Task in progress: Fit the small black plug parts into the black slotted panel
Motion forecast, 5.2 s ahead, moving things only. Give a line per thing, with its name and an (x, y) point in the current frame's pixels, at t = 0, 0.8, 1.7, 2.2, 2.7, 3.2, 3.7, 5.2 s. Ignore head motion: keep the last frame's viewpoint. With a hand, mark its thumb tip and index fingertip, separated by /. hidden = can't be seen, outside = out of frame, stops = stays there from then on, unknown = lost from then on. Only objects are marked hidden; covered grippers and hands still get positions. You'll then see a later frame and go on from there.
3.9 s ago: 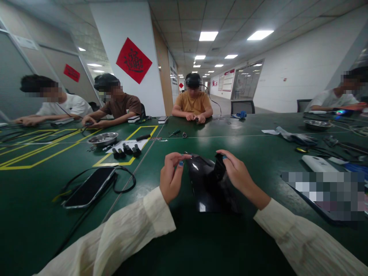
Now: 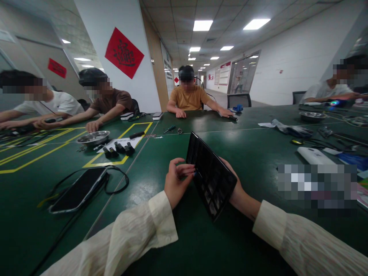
black slotted panel with attached block: (210, 176) (208, 176) (209, 176) (209, 176) (209, 176) (204, 177) (202, 177) (201, 178)
left hand: (194, 175)/(184, 163) (193, 175)/(189, 161) (195, 177)/(190, 159) (195, 175)/(189, 163) (196, 175)/(187, 167) (195, 174)/(195, 171) (191, 174)/(190, 174) (194, 173)/(195, 181)

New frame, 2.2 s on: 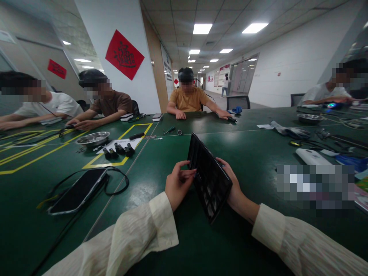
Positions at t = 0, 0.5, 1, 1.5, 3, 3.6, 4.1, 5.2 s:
black slotted panel with attached block: (209, 177) (209, 177) (204, 178) (202, 178) stops
left hand: (195, 176)/(189, 164) (196, 175)/(187, 168) (195, 175)/(195, 172) (191, 175)/(190, 175) (194, 174)/(195, 182) stops

